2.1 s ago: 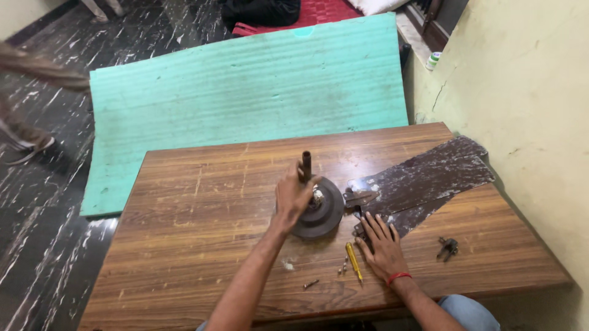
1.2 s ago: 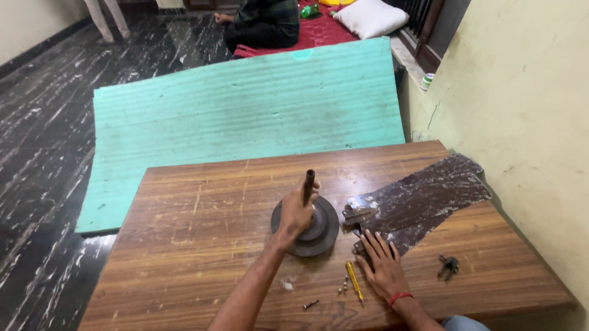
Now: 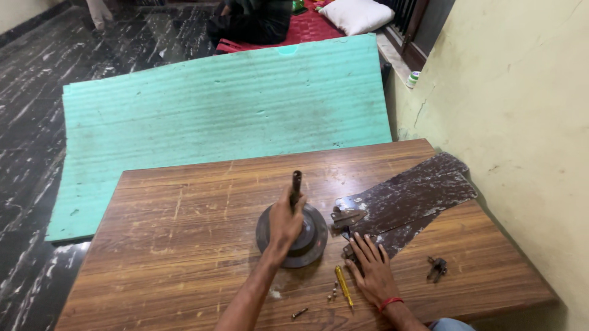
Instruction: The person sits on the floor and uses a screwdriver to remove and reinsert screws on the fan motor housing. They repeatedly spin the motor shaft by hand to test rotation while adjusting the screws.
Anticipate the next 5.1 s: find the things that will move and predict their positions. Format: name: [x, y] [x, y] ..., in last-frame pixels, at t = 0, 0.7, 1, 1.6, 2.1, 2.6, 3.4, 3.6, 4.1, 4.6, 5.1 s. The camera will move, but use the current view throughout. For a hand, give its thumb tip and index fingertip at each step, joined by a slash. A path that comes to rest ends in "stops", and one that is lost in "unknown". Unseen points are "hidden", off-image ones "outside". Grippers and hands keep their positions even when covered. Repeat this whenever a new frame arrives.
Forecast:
dark ceiling fan motor with rod: [298, 232] [295, 228] [294, 227] [294, 228] [295, 229] [293, 228] [293, 229] [293, 227] [293, 224] stops
left hand: [304, 198]/[302, 196] [292, 199]/[292, 200] [291, 200]/[291, 201] [294, 203]/[291, 205] [299, 213]/[298, 203] [308, 211]/[295, 209] [302, 208]/[292, 204] [297, 204]/[290, 199] [296, 206]/[290, 199] [283, 203]/[286, 192] [297, 205]/[290, 201]

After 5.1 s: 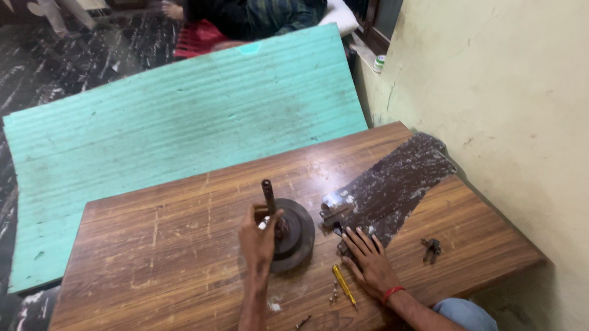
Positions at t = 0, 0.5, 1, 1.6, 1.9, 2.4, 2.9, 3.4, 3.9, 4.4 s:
dark ceiling fan motor with rod: [280, 230] [279, 232] [278, 233] [278, 235] [276, 236] [274, 238] [268, 239] [267, 239] stops
left hand: [280, 212]/[271, 209] [270, 217]/[272, 200] [281, 210]/[274, 201] [280, 217]/[275, 209] [283, 214]/[268, 214] [277, 215]/[274, 208] [270, 214]/[262, 218] [268, 220]/[264, 213] [280, 205]/[273, 204] [267, 203]/[265, 198]

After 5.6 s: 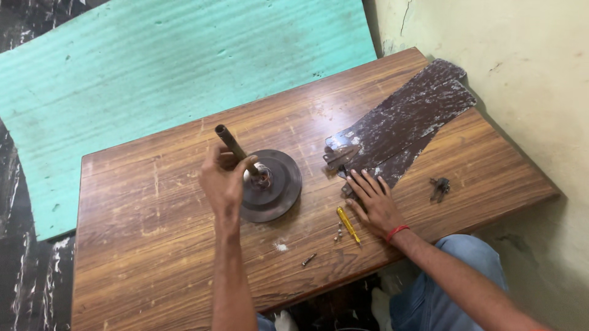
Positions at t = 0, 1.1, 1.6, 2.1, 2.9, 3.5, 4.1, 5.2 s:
dark ceiling fan motor with rod: [264, 179] [261, 177] [264, 176] [261, 177] [248, 185] [244, 179] [242, 180] [256, 183]
left hand: [251, 158]/[238, 152] [248, 159]/[245, 138] [267, 156]/[258, 147] [260, 160]/[255, 151] [247, 163]/[246, 146] [227, 160]/[222, 148] [236, 152]/[233, 154] [252, 153]/[245, 149]

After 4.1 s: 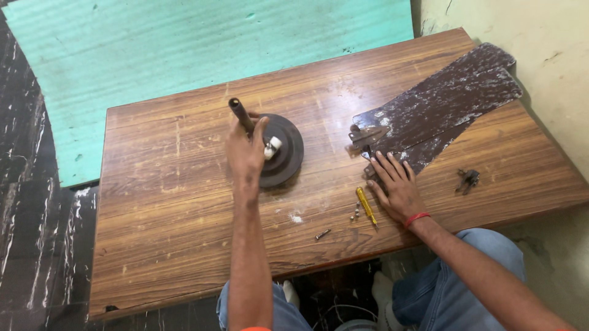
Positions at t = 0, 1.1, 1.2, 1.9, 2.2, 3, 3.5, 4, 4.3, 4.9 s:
dark ceiling fan motor with rod: [267, 147] [281, 151] [287, 152] [305, 153] [302, 152] stops
left hand: [264, 118]/[261, 120] [281, 121]/[273, 116] [291, 122]/[286, 123] [304, 131]/[305, 119] [297, 126]/[292, 117] [300, 131]/[294, 119] [292, 129]/[289, 108] [304, 131]/[293, 120] [303, 131]/[301, 110] [303, 130]/[296, 126]

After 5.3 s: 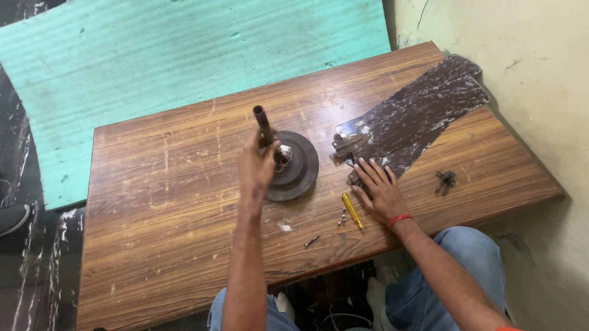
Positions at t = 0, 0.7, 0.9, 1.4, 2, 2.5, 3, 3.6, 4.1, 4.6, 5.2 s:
left hand: [277, 142]/[275, 130] [271, 147]/[273, 132] [277, 144]/[269, 135] [274, 146]/[274, 129] [280, 142]/[278, 132] [289, 147]/[279, 140] [275, 147]/[277, 131] [271, 141]/[269, 131] [270, 140]/[262, 133] [269, 144]/[267, 135] [280, 148]/[279, 134]

